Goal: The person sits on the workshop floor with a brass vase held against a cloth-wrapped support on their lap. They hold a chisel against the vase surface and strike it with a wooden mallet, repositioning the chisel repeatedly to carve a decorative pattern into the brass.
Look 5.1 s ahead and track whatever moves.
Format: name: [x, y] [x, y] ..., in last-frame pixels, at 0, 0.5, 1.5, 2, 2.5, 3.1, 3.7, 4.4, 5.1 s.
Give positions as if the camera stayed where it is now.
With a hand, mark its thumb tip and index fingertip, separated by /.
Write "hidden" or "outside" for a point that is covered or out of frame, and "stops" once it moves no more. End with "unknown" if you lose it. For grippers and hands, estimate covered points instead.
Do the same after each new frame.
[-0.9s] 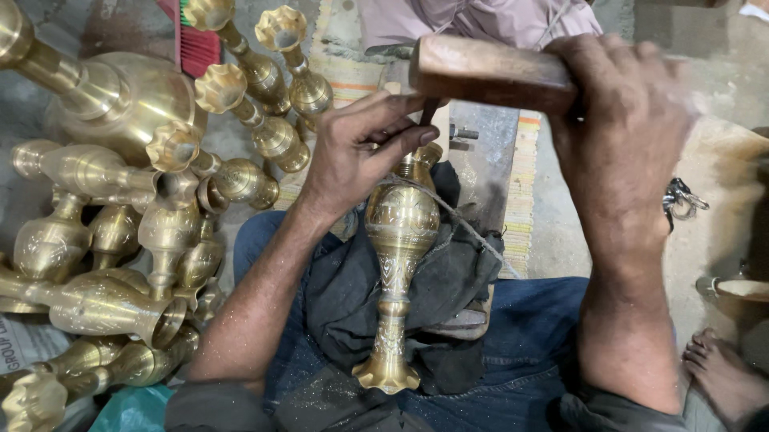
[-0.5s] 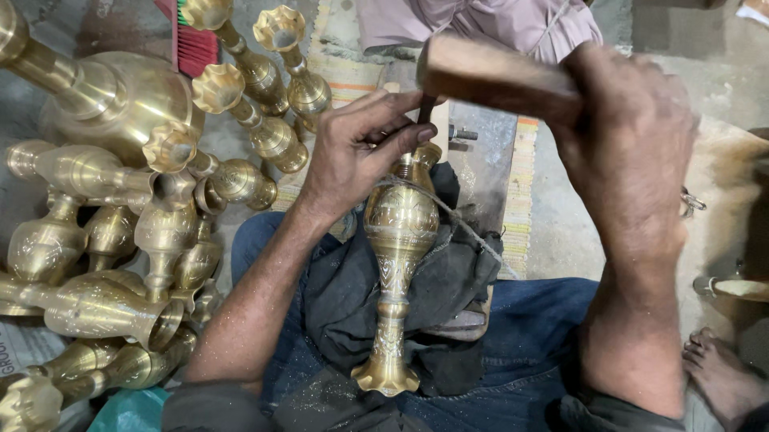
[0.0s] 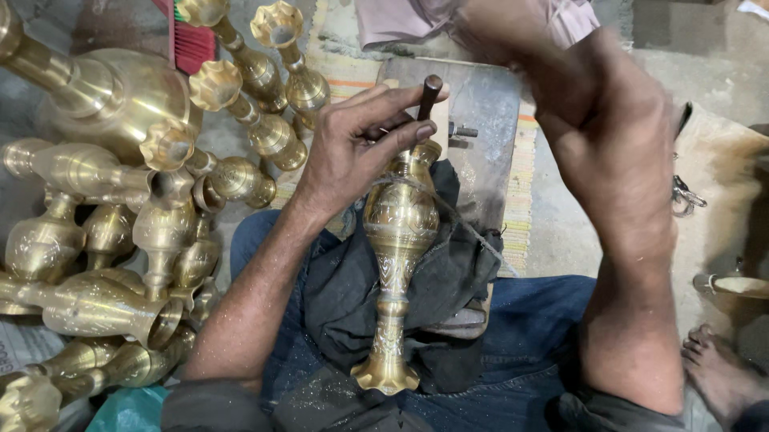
wooden block mallet: [547, 60] [537, 52] [554, 64] [512, 87] [524, 74] [481, 93] [451, 124] [544, 90] [533, 107]
dark steel chisel: [425, 108] [425, 110] [427, 111] [424, 118] [424, 118] [412, 124] [415, 125] [427, 133] [428, 138]
left hand: [424, 134]/[426, 92] [423, 137]/[427, 100] [426, 138]/[439, 94] [425, 139]/[432, 106] [418, 140]/[428, 105] [408, 140]/[419, 117] [419, 146]/[415, 112] [431, 150]/[426, 113] [433, 151]/[432, 126]
right hand: [546, 97]/[572, 80] [532, 103]/[547, 82] [521, 99]/[554, 62] [539, 97]/[552, 82] [521, 101]/[543, 87] [505, 106]/[517, 88] [437, 167]/[441, 162] [560, 104]/[581, 73] [555, 96]/[571, 87]

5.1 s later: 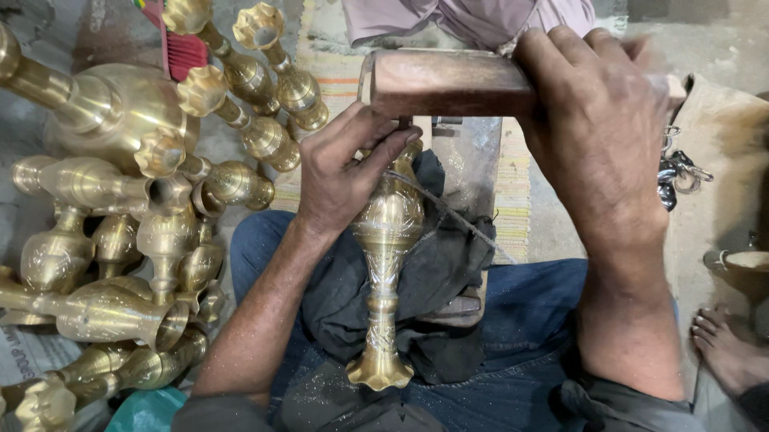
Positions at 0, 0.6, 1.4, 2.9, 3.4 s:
wooden block mallet: [505, 85] [526, 66] [517, 82] [522, 47] [584, 38]
dark steel chisel: [404, 125] [403, 117] [403, 119] [406, 107] [405, 109]
left hand: [409, 138]/[405, 112] [409, 139]/[403, 105] [411, 134]/[403, 106] [409, 136]/[404, 95] [408, 134]/[403, 92]
right hand: [526, 73]/[540, 61] [504, 71]/[531, 55] [550, 77]/[555, 76] [519, 70]/[531, 64] [522, 65]/[562, 68]

